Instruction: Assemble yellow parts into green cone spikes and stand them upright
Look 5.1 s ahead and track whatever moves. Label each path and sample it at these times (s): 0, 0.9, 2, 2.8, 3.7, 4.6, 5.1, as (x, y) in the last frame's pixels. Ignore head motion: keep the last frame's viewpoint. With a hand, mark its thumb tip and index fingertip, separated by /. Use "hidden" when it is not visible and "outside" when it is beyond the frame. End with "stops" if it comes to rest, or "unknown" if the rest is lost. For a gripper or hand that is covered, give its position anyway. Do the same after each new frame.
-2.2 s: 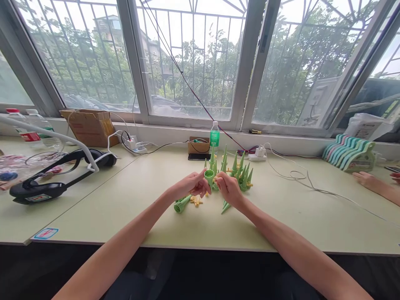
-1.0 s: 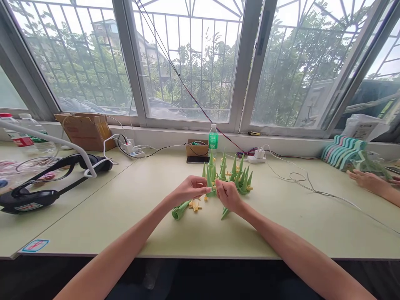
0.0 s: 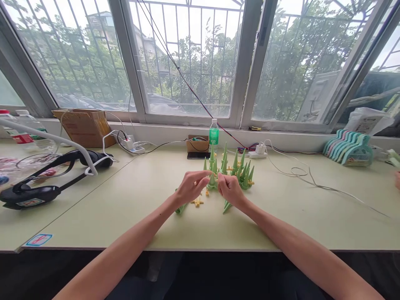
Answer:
left hand: (210, 177)/(209, 183) (217, 185)/(208, 191) (214, 184)/(218, 180) (211, 175)/(211, 173) (215, 176)/(208, 186) (217, 182)/(216, 183) (216, 181)/(218, 180)
right hand: (218, 173)/(224, 192) (220, 175)/(223, 189) (220, 173)/(225, 193) (221, 172)/(223, 186) (220, 174)/(222, 183) (218, 173)/(224, 188) (220, 171)/(224, 189)

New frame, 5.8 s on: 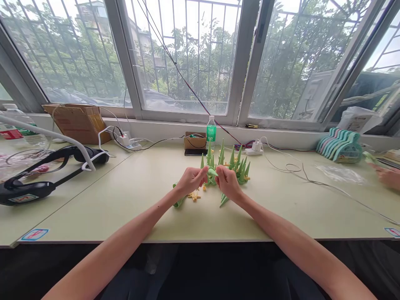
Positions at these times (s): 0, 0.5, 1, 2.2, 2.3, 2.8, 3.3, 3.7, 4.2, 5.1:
left hand: (209, 168)/(204, 185) (213, 175)/(205, 184) (213, 178)/(209, 181) (214, 177)/(210, 176) (214, 177)/(210, 176) (214, 176)/(206, 176) (212, 171)/(209, 181) (209, 167)/(207, 183) (211, 171)/(206, 179) (211, 174)/(209, 172)

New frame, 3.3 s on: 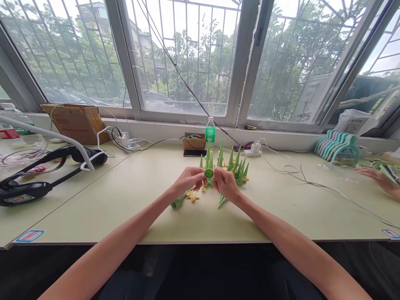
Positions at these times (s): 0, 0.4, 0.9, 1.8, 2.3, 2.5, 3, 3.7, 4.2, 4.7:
left hand: (210, 173)/(207, 182) (208, 169)/(206, 184) (209, 173)/(205, 181) (210, 175)/(208, 174) (210, 178)/(208, 172) (211, 179)/(208, 172) (211, 180)/(210, 172) (207, 166)/(205, 170) (209, 169)/(208, 179) (210, 172)/(210, 176)

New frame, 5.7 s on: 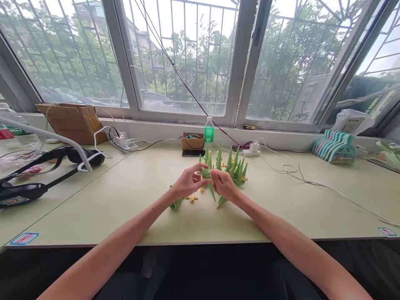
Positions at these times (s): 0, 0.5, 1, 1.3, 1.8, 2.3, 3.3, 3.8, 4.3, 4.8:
green cone spike: (209, 181) (208, 179) (206, 176) (205, 174) (204, 171) stops
left hand: (211, 180)/(209, 170) (209, 182)/(208, 170) (209, 182)/(209, 171) (209, 180)/(209, 172) (208, 176)/(207, 167) (212, 177)/(204, 176) (205, 166)/(208, 182) (205, 168)/(208, 177) stops

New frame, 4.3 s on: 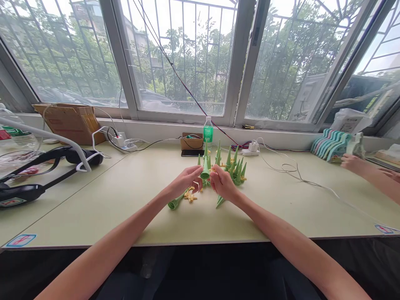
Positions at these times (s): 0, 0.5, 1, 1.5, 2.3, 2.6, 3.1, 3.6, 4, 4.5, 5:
left hand: (205, 168)/(206, 178) (205, 170)/(207, 179) (211, 176)/(206, 182) (211, 180)/(209, 178) (211, 182)/(210, 181) (212, 182)/(209, 183) (212, 184)/(211, 181) (212, 184)/(208, 184) (211, 183)/(208, 185) (209, 181)/(206, 185) (210, 180)/(205, 184)
right hand: (212, 172)/(212, 178) (212, 171)/(215, 179) (212, 169)/(218, 179) (212, 169)/(216, 180) (210, 169)/(216, 186) (209, 170)/(215, 187) (208, 170)/(215, 183) stops

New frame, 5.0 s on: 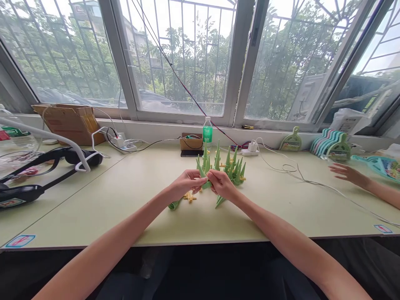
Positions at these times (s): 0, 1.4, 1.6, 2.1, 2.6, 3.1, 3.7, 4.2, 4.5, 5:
left hand: (209, 180)/(204, 184) (211, 184)/(209, 184) (210, 183)/(208, 185) (210, 182)/(206, 185) (210, 179)/(205, 183) (210, 178)/(207, 180) (210, 179)/(209, 178) (208, 172)/(205, 178) (206, 170)/(205, 178) (207, 171)/(208, 180)

